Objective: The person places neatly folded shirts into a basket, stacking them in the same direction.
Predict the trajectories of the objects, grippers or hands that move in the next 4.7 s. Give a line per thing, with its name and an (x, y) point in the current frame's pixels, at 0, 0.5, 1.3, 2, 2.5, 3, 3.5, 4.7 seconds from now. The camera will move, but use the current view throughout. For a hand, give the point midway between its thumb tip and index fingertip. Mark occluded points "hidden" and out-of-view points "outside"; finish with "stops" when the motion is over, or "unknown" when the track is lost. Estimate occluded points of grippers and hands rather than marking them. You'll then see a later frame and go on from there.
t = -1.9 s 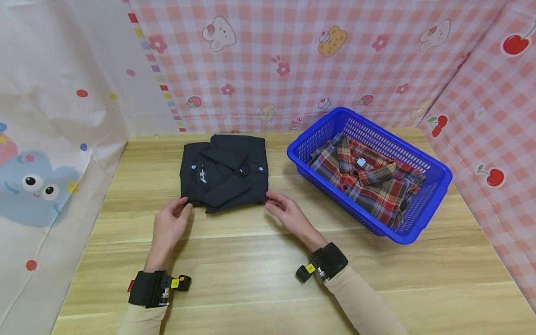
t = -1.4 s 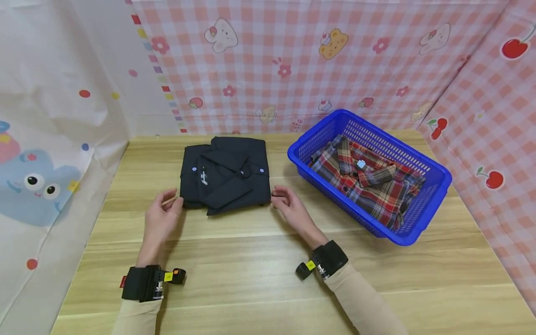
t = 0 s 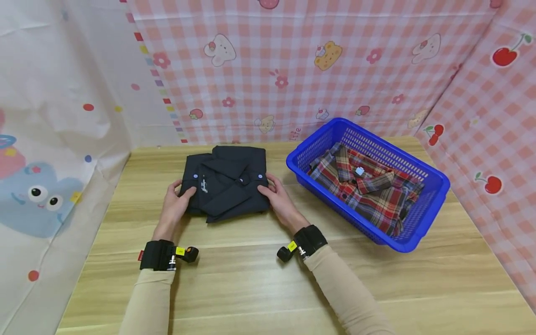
folded black shirt: (226, 182) (228, 182) (228, 184) (229, 182) (232, 178) (236, 174) (243, 170) (276, 162)
left hand: (189, 182) (193, 181) (194, 182) (194, 181) (196, 178) (197, 173) (203, 169) (233, 156)
right hand: (261, 179) (260, 179) (260, 179) (265, 177) (268, 174) (274, 172) (282, 169) (313, 165)

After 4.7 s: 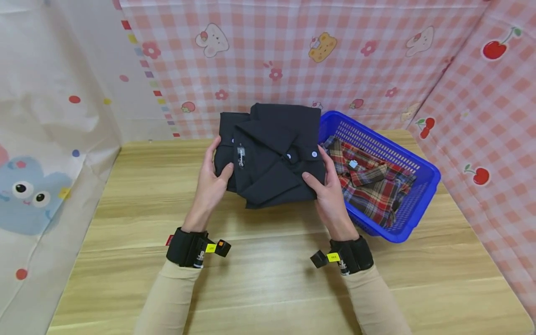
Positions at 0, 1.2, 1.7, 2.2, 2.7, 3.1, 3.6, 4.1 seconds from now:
folded black shirt: (271, 155) (305, 156) (316, 158) (327, 157) (338, 158) (347, 160) (357, 162) (363, 164)
left hand: (227, 150) (261, 146) (270, 146) (280, 143) (292, 142) (300, 141) (309, 141) (315, 141)
right hand: (308, 159) (340, 166) (349, 167) (360, 168) (370, 171) (377, 173) (386, 176) (392, 179)

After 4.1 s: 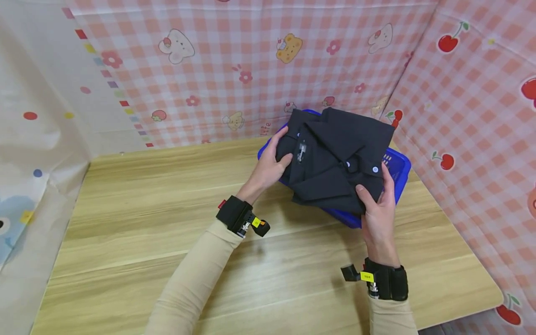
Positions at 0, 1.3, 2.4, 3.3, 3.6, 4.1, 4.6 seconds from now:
folded black shirt: (337, 159) (350, 161) (343, 166) stops
left hand: (289, 141) (306, 133) (306, 141) (302, 145) (300, 145) (297, 147) (294, 148)

